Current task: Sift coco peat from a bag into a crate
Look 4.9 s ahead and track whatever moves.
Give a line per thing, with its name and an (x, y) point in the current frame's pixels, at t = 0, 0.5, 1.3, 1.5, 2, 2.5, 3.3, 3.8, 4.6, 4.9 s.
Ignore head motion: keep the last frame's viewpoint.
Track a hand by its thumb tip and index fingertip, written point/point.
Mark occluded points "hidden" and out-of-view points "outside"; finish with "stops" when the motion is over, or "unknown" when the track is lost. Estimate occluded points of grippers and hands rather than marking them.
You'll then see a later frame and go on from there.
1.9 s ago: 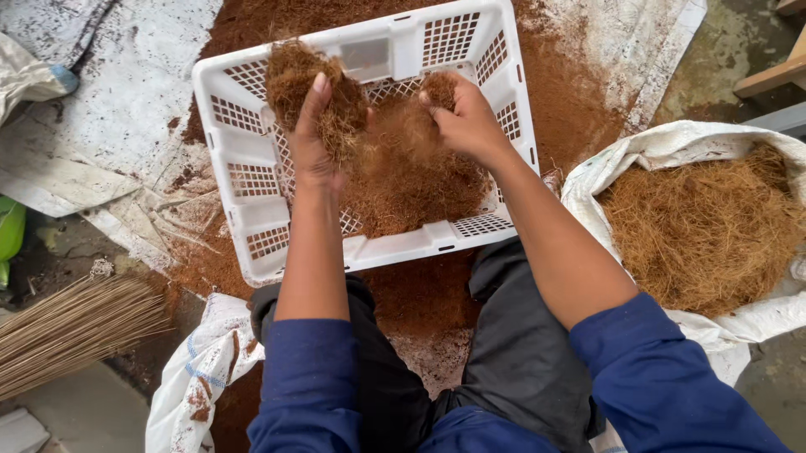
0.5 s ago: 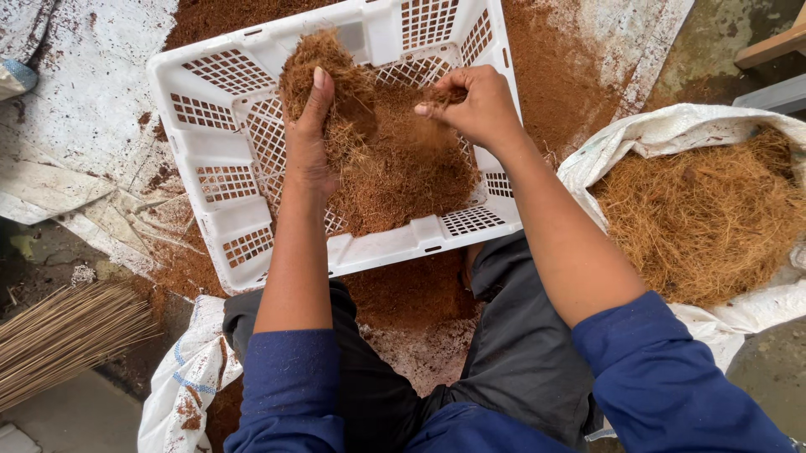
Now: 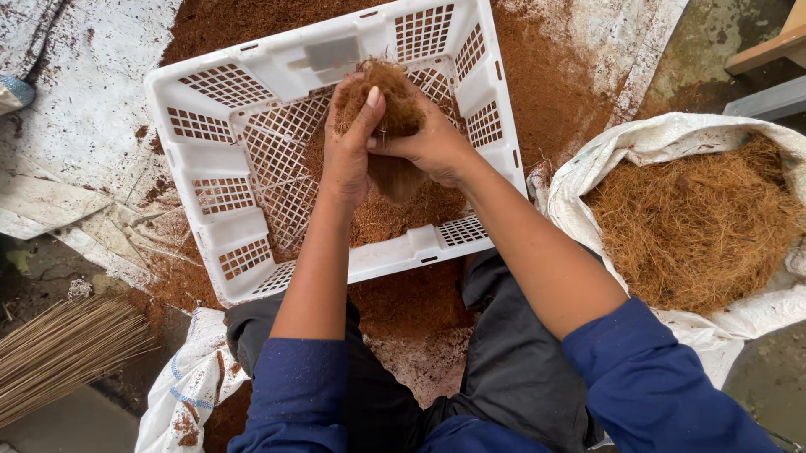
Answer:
white plastic crate: (340, 151) (340, 151) (340, 151) (340, 151) (340, 151) (340, 151) (340, 151) (346, 159) (366, 143) (357, 147)
clump of brown coconut fiber: (382, 103) (387, 103) (385, 108) (387, 112) (382, 107) (361, 107) (348, 108) (390, 162) (437, 143) (442, 129)
left hand: (378, 106)/(371, 88) (375, 108)/(365, 87) (414, 108)/(368, 74) (421, 119)/(370, 87) (416, 122)/(382, 87) (380, 134)/(361, 97) (361, 136)/(358, 125) (251, 196)/(195, 204) (132, 196)/(174, 210) (134, 202)/(173, 219)
right hand: (370, 150)/(390, 80) (380, 147)/(385, 86) (415, 162)/(400, 101) (402, 133)/(400, 124) (421, 146)/(401, 116) (435, 125)/(410, 98) (442, 126)/(421, 94) (496, 131)/(498, 141) (592, 102)/(584, 84) (611, 109)/(602, 92)

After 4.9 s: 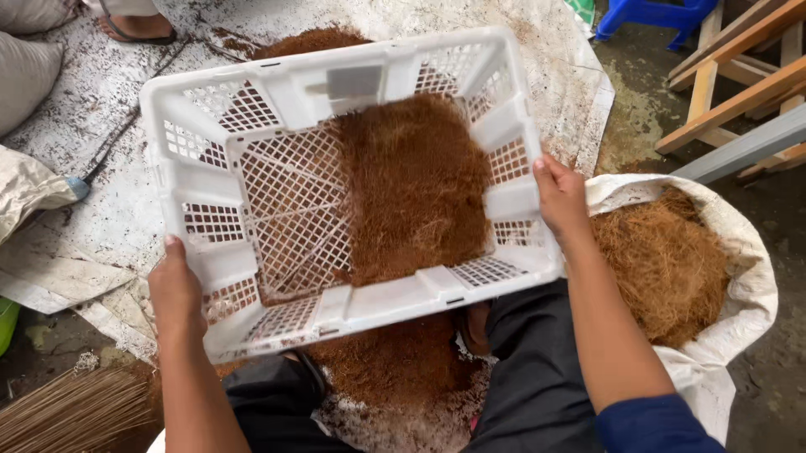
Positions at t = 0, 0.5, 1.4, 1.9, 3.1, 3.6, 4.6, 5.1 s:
white plastic crate: (350, 198) (373, 201) (372, 184) (366, 193) (360, 169) (357, 166) (357, 159) (360, 180)
clump of brown coconut fiber: (413, 189) (413, 196) (404, 185) (394, 169) (396, 121) (384, 123) (392, 128) (399, 139)
left hand: (183, 243)/(204, 264) (211, 226)/(240, 251) (225, 217)/(243, 248) (213, 232)/(234, 248) (203, 222)/(233, 232) (194, 214)/(232, 230) (200, 220)/(233, 231) (210, 220)/(237, 238)
right hand: (536, 172)/(530, 162) (526, 172)/(521, 165) (538, 165)/(532, 159) (524, 167)/(521, 156) (538, 157)/(538, 143) (539, 158)/(539, 144) (538, 157)/(527, 155) (525, 162)/(516, 168)

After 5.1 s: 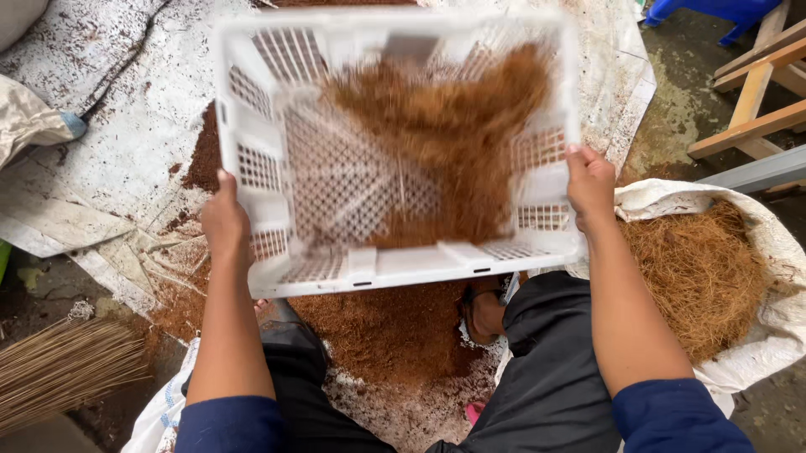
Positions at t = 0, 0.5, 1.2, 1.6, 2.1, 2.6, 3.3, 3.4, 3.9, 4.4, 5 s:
white plastic crate: (398, 154) (409, 125) (410, 170) (370, 170) (383, 162) (383, 154) (376, 172) (409, 181) (382, 170) (391, 147) (390, 153)
clump of brown coconut fiber: (443, 111) (439, 81) (423, 142) (418, 154) (394, 120) (409, 80) (433, 159) (438, 166) (408, 149) (432, 65) (436, 110)
left hand: (224, 179)/(252, 202) (217, 182)/(250, 207) (241, 198)/(261, 212) (204, 197)/(200, 220) (210, 195)/(223, 203) (207, 199)/(222, 203) (206, 212)/(222, 222) (233, 214)/(248, 226) (226, 191)/(221, 208) (216, 188)/(231, 194) (219, 193)/(230, 201)
right hand: (576, 152)/(565, 158) (602, 149)/(590, 148) (575, 161)/(568, 157) (541, 169)/(536, 171) (564, 154)/(563, 137) (566, 150)/(558, 137) (544, 165)/(538, 151) (564, 155)/(559, 150) (548, 154)/(539, 148) (570, 147)/(568, 131) (574, 151)/(568, 142)

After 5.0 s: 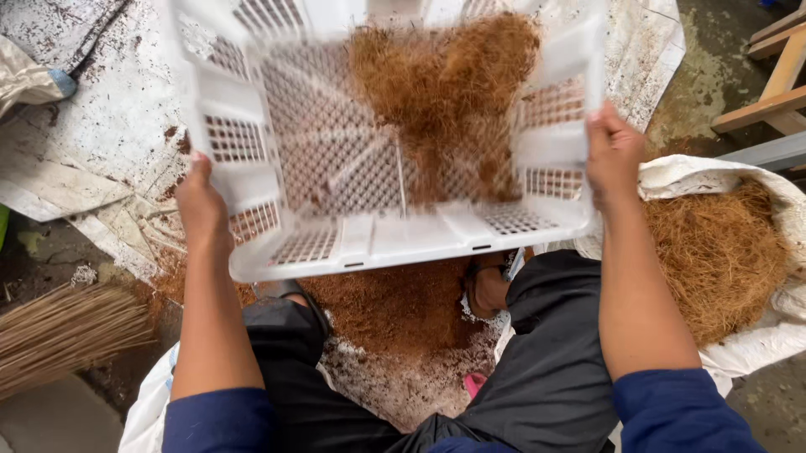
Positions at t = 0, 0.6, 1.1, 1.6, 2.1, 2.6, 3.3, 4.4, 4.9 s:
white plastic crate: (393, 126) (391, 122) (379, 148) (374, 151) (382, 155) (381, 152) (378, 154) (384, 148) (385, 151)
clump of brown coconut fiber: (443, 78) (427, 86) (424, 126) (414, 138) (415, 141) (413, 138) (411, 141) (367, 156) (370, 182)
left hand: (213, 167)/(226, 175) (205, 160)/(223, 167) (213, 174)/(242, 204) (222, 172)/(247, 209) (231, 178)/(257, 209) (234, 175)/(262, 211) (237, 174)/(266, 208) (253, 174)/(270, 203) (240, 183)/(257, 198)
right hand: (592, 125)/(586, 114) (591, 122)/(583, 108) (539, 151)/(540, 137) (433, 231)/(461, 227) (439, 193)/(460, 202) (417, 213)/(425, 201) (394, 199)/(392, 195) (387, 191)/(376, 162) (529, 163)/(539, 179)

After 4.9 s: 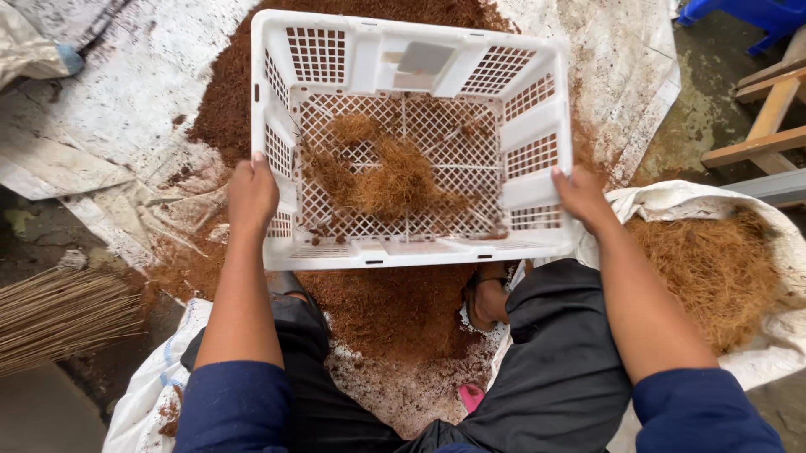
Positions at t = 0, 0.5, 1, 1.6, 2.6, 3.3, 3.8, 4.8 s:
white plastic crate: (408, 148) (428, 137) (411, 120) (409, 117) (426, 114) (410, 130) (414, 115) (417, 103)
clump of brown coconut fiber: (390, 179) (427, 109) (407, 75) (411, 91) (469, 101) (460, 57) (447, 82) (445, 61)
left hand: (261, 168)/(274, 185) (243, 158)/(256, 170) (206, 156)/(233, 171) (191, 160)/(226, 171) (211, 148)/(244, 162) (206, 157)/(236, 167) (206, 153)/(236, 160) (210, 146)/(241, 154)
right hand: (545, 173)/(553, 190) (596, 157)/(585, 175) (605, 146)/(585, 161) (610, 148)/(591, 160) (629, 138)/(611, 155) (607, 147)/(592, 165) (617, 143)/(597, 155) (618, 143)/(597, 154)

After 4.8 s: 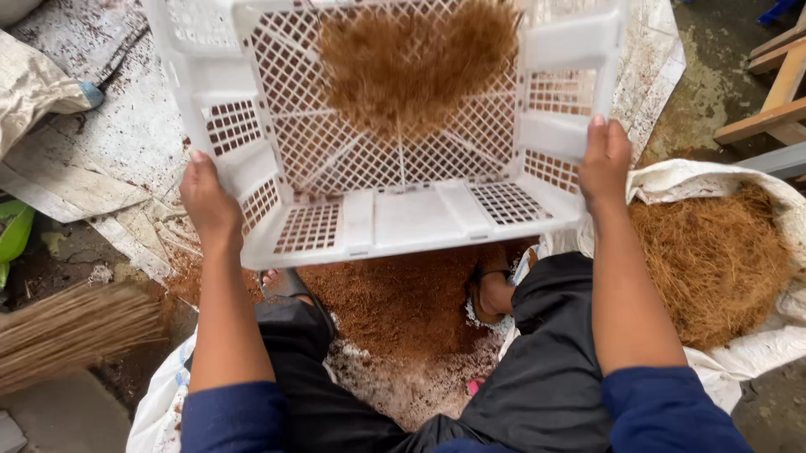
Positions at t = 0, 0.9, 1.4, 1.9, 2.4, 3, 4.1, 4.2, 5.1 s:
white plastic crate: (390, 107) (383, 121) (394, 142) (402, 195) (409, 188) (415, 187) (407, 189) (406, 200) (423, 192)
clump of brown coconut fiber: (413, 65) (404, 66) (406, 96) (406, 154) (333, 175) (332, 232) (374, 202) (388, 205) (720, 224)
left hand: (204, 161)/(234, 167) (175, 163)/(222, 179) (207, 161)/(247, 186) (294, 234)/(271, 240) (299, 228)/(271, 234) (305, 226)/(277, 232) (297, 227)/(282, 231) (301, 222)/(269, 218) (670, 374)/(634, 397)
right hand: (595, 129)/(577, 142) (597, 136)/(580, 157) (577, 143)/(565, 168) (476, 169)/(485, 138) (338, 205)/(344, 149) (329, 252)/(316, 231) (358, 215)/(372, 198) (370, 205)/(392, 186) (682, 265)/(698, 234)

